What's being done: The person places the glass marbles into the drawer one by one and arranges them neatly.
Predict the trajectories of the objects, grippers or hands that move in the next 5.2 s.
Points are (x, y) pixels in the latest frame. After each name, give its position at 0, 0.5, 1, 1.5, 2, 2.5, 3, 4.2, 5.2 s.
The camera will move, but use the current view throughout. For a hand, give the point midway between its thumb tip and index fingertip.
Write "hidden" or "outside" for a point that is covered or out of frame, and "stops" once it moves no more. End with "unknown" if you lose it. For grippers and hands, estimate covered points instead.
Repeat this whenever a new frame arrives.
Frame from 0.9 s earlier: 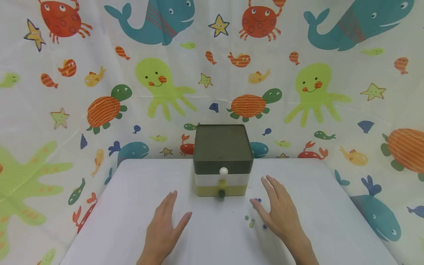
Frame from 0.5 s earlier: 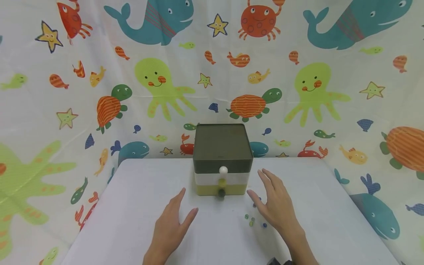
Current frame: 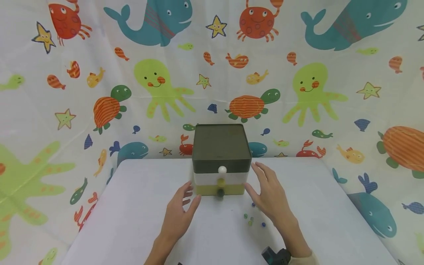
dark green drawer with white knob: (222, 166) (222, 166) (222, 166) (222, 166) (222, 166) (222, 166) (221, 166) (222, 172) (222, 176)
left hand: (192, 189) (201, 183) (205, 176) (213, 174) (217, 174) (221, 171) (221, 171) (222, 183) (222, 189)
right hand: (245, 176) (242, 170) (242, 164) (242, 162) stops

